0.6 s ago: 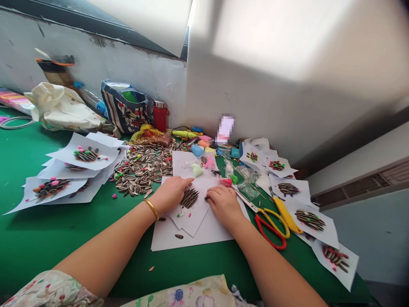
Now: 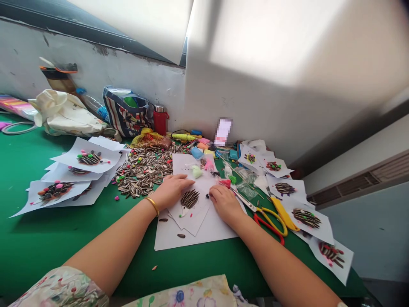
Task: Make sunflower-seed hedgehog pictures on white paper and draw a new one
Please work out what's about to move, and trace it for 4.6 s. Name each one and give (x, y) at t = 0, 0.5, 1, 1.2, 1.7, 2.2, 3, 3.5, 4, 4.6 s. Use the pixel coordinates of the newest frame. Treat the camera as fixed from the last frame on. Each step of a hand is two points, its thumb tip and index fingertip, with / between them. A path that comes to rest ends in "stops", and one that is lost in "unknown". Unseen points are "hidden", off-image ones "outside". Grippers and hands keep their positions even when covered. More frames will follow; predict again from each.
right hand: (212, 196)/(209, 195) (224, 194)/(216, 187) (212, 193)/(207, 189) (211, 196)/(205, 192) (213, 199)/(205, 192) (217, 198)/(208, 191) (211, 197)/(210, 197) (236, 183)/(232, 182) (240, 204)/(238, 197) (237, 196)/(235, 198)

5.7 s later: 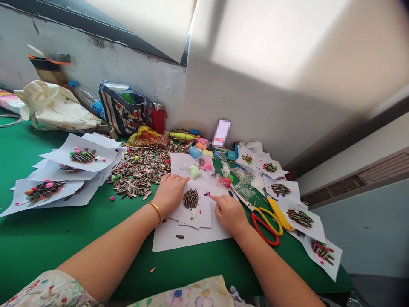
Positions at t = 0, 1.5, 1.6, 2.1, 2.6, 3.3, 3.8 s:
thin pink clay tool: (210, 195) hidden hidden (236, 207) stops
right hand: (219, 204)/(212, 197) (207, 195)/(203, 194) (205, 198)/(200, 196) stops

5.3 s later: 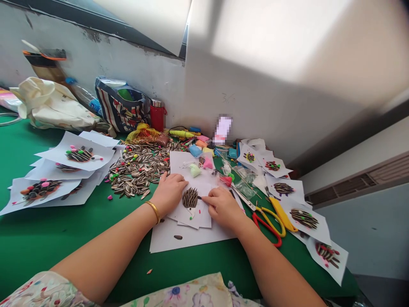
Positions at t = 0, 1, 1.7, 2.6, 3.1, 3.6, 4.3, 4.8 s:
small black clay piece: hidden (211, 196) (197, 203) stops
right hand: (210, 204)/(201, 200) (212, 196)/(209, 196) (199, 204)/(196, 203) (201, 205)/(199, 207) (203, 202)/(200, 204) (201, 204)/(199, 204) (208, 204)/(199, 201) (207, 209)/(195, 206)

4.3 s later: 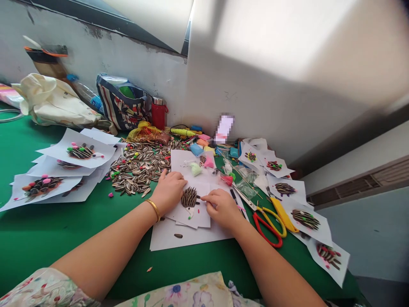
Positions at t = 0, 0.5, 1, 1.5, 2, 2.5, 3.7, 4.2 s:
thin pink clay tool: (239, 207) (239, 207) (239, 207) (239, 207) (239, 207) (239, 207) (222, 201) (203, 203)
right hand: (208, 203)/(200, 200) (207, 208)/(196, 205) (207, 209)/(196, 205) (209, 206)/(198, 202) (209, 207)/(198, 203) (210, 204)/(200, 199) (222, 201)/(228, 203) (207, 202)/(204, 204)

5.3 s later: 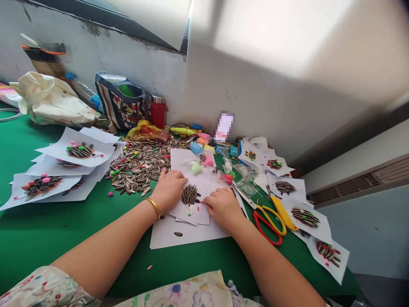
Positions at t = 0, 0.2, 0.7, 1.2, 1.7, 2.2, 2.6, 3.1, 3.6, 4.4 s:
white paper card with sunflower-seed hedgehog: (190, 198) (190, 198) (190, 198) (190, 198) (190, 198) (190, 197) (190, 197) (191, 196) (194, 192) (196, 190)
thin pink clay tool: (203, 203) (203, 203) (205, 200) (203, 197) (203, 197) (203, 196) (215, 187) hidden hidden hidden
left hand: (182, 185)/(188, 184) (182, 185)/(188, 184) (182, 185)/(188, 184) (181, 185)/(189, 184) (182, 185)/(188, 184) (181, 184)/(188, 183) (181, 184)/(191, 180) (179, 179)/(191, 169) (179, 176)/(186, 173) (195, 198)/(194, 201)
right hand: (206, 202)/(206, 205) (208, 202)/(206, 204) (209, 199)/(206, 202) (208, 198)/(206, 200) (207, 197)/(206, 199) (209, 196)/(206, 197) (220, 190)/(213, 184) (206, 203)/(202, 194) (205, 205)/(205, 200) (207, 197)/(203, 198)

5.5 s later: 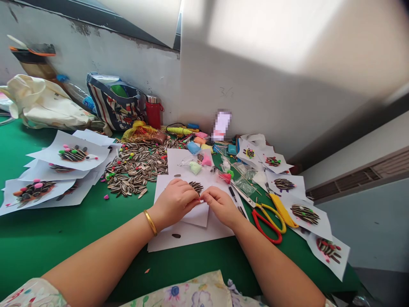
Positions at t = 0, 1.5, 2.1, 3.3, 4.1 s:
left hand: (201, 200)/(196, 202) (198, 201)/(198, 204) (181, 180)/(182, 181) (182, 182)/(182, 185) (182, 182)/(182, 185)
right hand: (204, 195)/(201, 201) (203, 201)/(202, 202) (208, 193)/(205, 195) (211, 200)/(203, 195) (215, 197)/(205, 193)

